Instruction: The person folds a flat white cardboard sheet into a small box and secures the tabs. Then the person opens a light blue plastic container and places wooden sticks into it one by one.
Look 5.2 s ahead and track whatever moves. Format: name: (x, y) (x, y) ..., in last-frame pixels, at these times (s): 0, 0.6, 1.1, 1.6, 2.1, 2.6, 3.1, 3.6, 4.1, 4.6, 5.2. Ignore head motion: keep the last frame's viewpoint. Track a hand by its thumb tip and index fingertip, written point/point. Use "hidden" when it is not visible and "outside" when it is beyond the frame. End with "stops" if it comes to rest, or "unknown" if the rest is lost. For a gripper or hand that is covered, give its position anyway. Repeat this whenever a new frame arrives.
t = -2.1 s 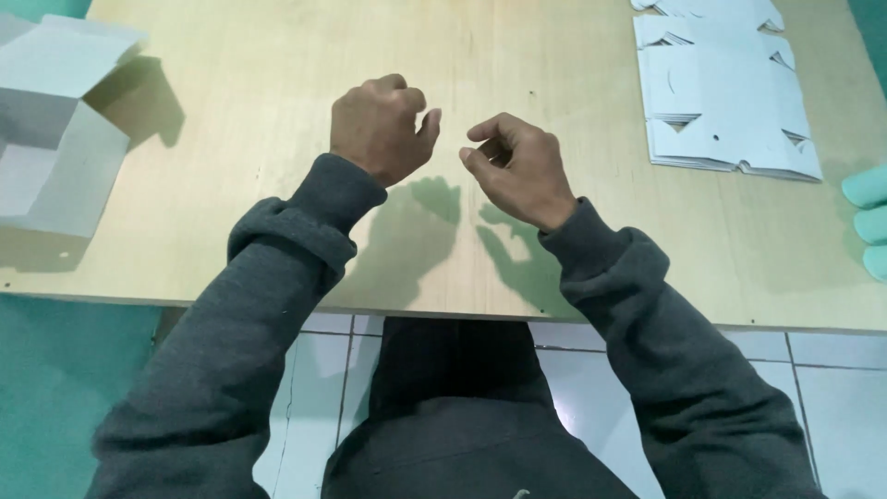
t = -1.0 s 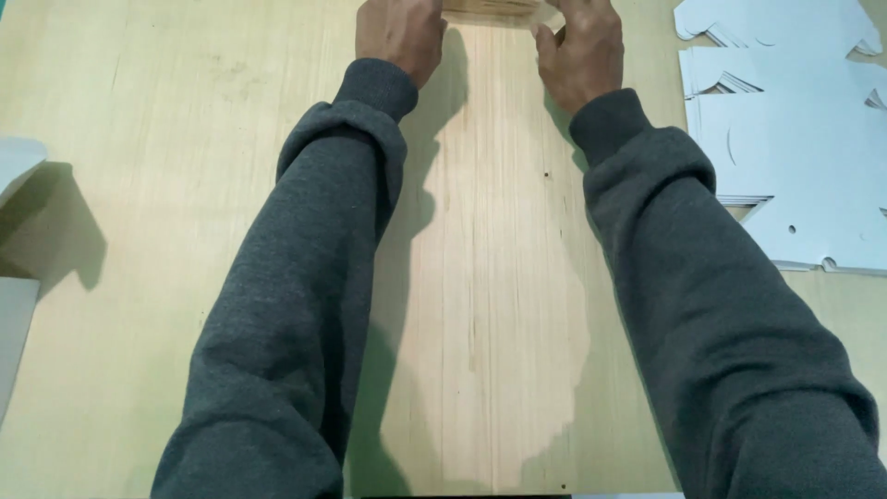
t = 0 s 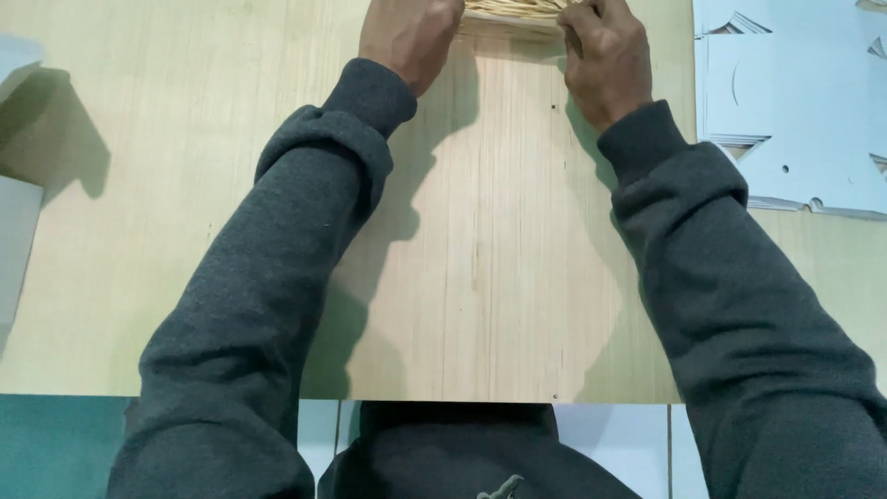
clear plastic tub of wooden sticks: (513, 15) (513, 68) (514, 74) (509, 83) stops
light blue plastic container: hidden hidden hidden outside outside outside outside outside outside outside (742, 277)
light blue container lid: hidden hidden hidden outside outside outside outside outside outside outside (793, 276)
left hand: outside/(443, 8) (446, 86)/(445, 90) (507, 106)/(493, 105) (744, 191)/(737, 169) outside outside outside outside outside (864, 282)/(879, 247) (721, 258)/(712, 223)
right hand: (562, 24)/(564, 19) (572, 106)/(574, 104) (577, 129)/(592, 108) (768, 205)/(806, 193) outside outside outside outside outside outside (720, 256)/(791, 244)

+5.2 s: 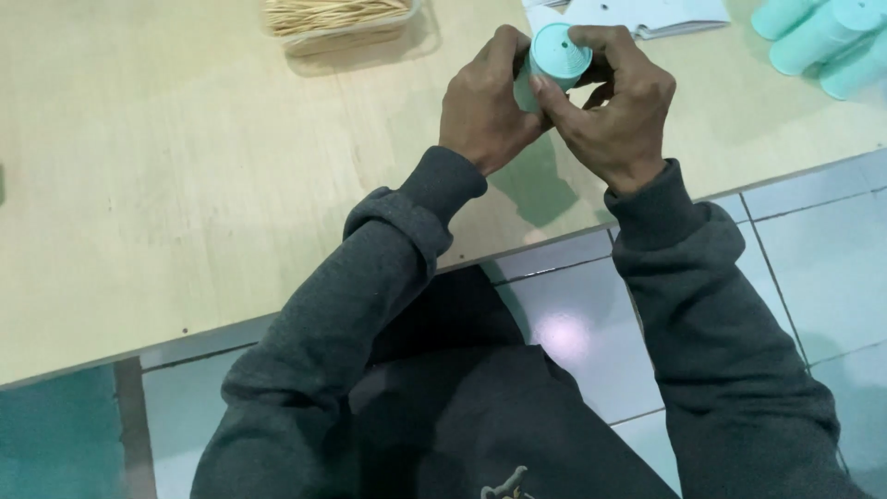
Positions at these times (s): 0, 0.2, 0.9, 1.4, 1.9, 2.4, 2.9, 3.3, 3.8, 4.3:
light blue plastic container: (541, 78) (448, 89) (352, 120) (367, 122) (365, 116) (376, 113) (377, 112) (377, 115) (364, 118) (364, 118)
light blue container lid: (560, 51) (456, 63) (346, 97) (356, 93) (354, 88) (428, 40) (462, 86) (461, 89) (449, 90) (449, 90)
left hand: (558, 92)/(528, 58) (479, 95)/(442, 70) (394, 123)/(353, 104) (392, 143)/(359, 110) (393, 137)/(357, 117) (401, 137)/(362, 111) (402, 137)/(360, 114) (400, 136)/(361, 109) (378, 145)/(319, 85) (323, 14)/outside
right hand: (535, 77)/(573, 40) (448, 93)/(479, 43) (360, 123)/(374, 80) (359, 120)/(379, 82) (382, 123)/(349, 65) (450, 73)/(445, 18) (474, 128)/(488, 99) (473, 132)/(479, 89) (483, 100)/(490, 41) (390, 0)/outside

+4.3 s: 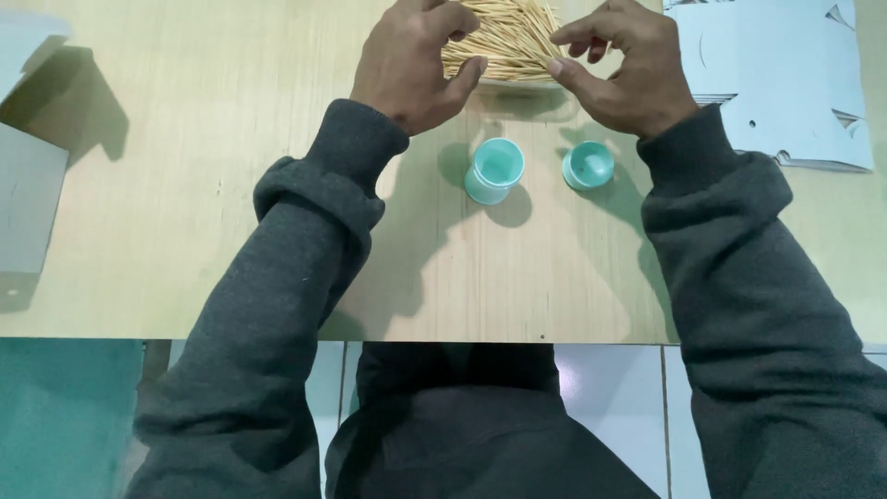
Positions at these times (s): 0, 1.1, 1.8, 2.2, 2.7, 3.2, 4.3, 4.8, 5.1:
thin wooden stick: hidden hidden (508, 60) (529, 65) (522, 123) (512, 175) (502, 169) stops
left hand: (481, 57)/(468, 29) (497, 32)/(487, 47) (486, 40)/(470, 45) (509, 82)/(489, 88) (518, 145)/(502, 145) (513, 180)/(499, 177) (505, 40)/(498, 27) (477, 36)/(480, 50) (470, 26)/(477, 43)
right hand: (549, 60)/(558, 37) (502, 60)/(503, 48) (526, 60)/(532, 51) (551, 40)/(560, 38) (528, 86)/(550, 92) (510, 173)/(516, 170) (533, 44)/(532, 39) (514, 55)/(519, 45) (515, 56)/(522, 48)

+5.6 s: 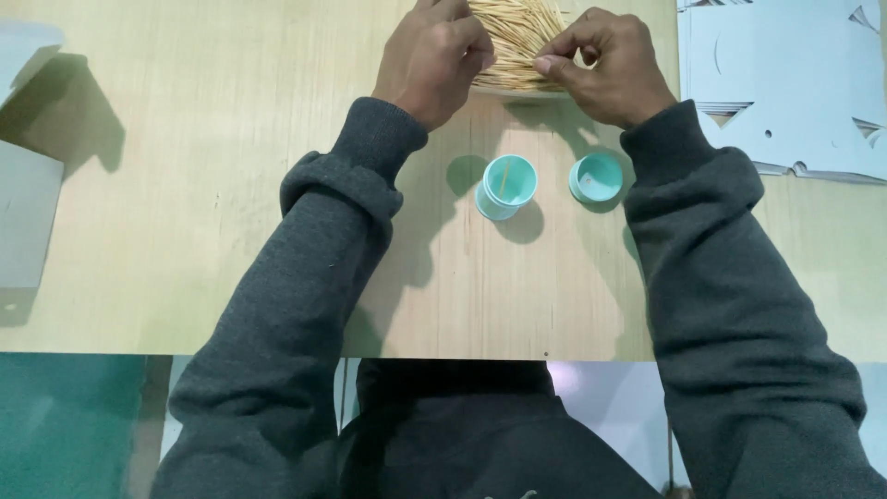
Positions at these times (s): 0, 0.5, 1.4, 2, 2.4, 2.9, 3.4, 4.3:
thin wooden stick: (516, 62) (549, 57) (518, 158) (515, 167) hidden hidden hidden (515, 178)
left hand: (475, 44)/(478, 55) (529, 80)/(513, 84) (526, 165)/(507, 166) (517, 174)/(503, 173) (530, 174)/(509, 166) (524, 174)/(511, 158) (528, 171)/(514, 153) (510, 71)/(492, 61)
right hand: (536, 62)/(544, 55) (573, 29)/(583, 31) (518, 161)/(531, 155) (518, 169)/(520, 163) (521, 166)/(518, 151) (524, 164)/(523, 151) (527, 163)/(528, 149) (547, 77)/(540, 64)

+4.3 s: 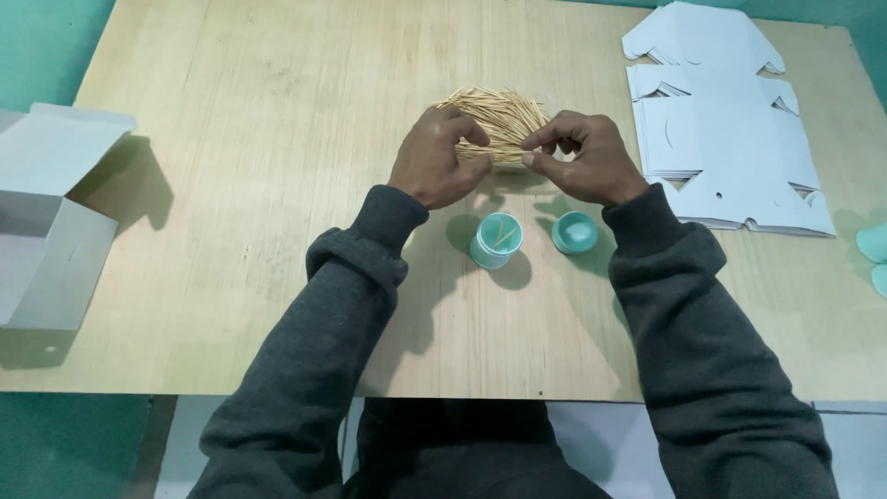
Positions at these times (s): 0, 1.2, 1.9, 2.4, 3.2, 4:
thin wooden stick: hidden hidden (510, 132) (522, 167) (503, 224) (499, 229)
left hand: (497, 152)/(483, 145) (478, 122)/(482, 136) (481, 132)/(475, 135) (520, 189)/(505, 189) (505, 229)/(502, 224) (472, 133)/(473, 128)
right hand: (528, 157)/(521, 147) (506, 141)/(513, 141) (533, 128)/(539, 129) (527, 141)/(546, 147) (507, 221)/(511, 219) (517, 141)/(521, 139)

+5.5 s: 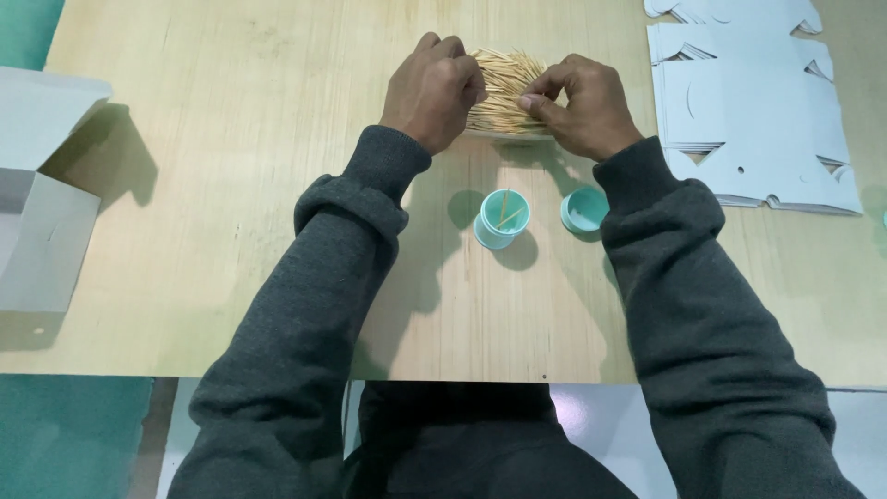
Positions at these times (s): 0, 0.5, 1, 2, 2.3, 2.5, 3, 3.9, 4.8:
thin wooden stick: (503, 100) (526, 88) (518, 171) (506, 201) (502, 209) (502, 209) (502, 209) (502, 209) hidden
thin wooden stick: hidden hidden hidden hidden hidden hidden hidden (505, 106) (519, 160)
left hand: (469, 79)/(471, 91) (502, 104)/(489, 108) (516, 188)/(506, 188) (506, 198)/(506, 179) (467, 109)/(471, 106) (464, 87)/(464, 86) (467, 99)/(469, 98) (468, 95)/(472, 105) (507, 178)/(502, 182)
right hand: (521, 100)/(530, 96) (546, 70)/(557, 73) (518, 159)/(532, 150) (516, 190)/(525, 171) (521, 112)/(526, 104) (506, 100)/(510, 98) (498, 108)/(505, 104) (525, 107)/(535, 102) (522, 142)/(543, 136)

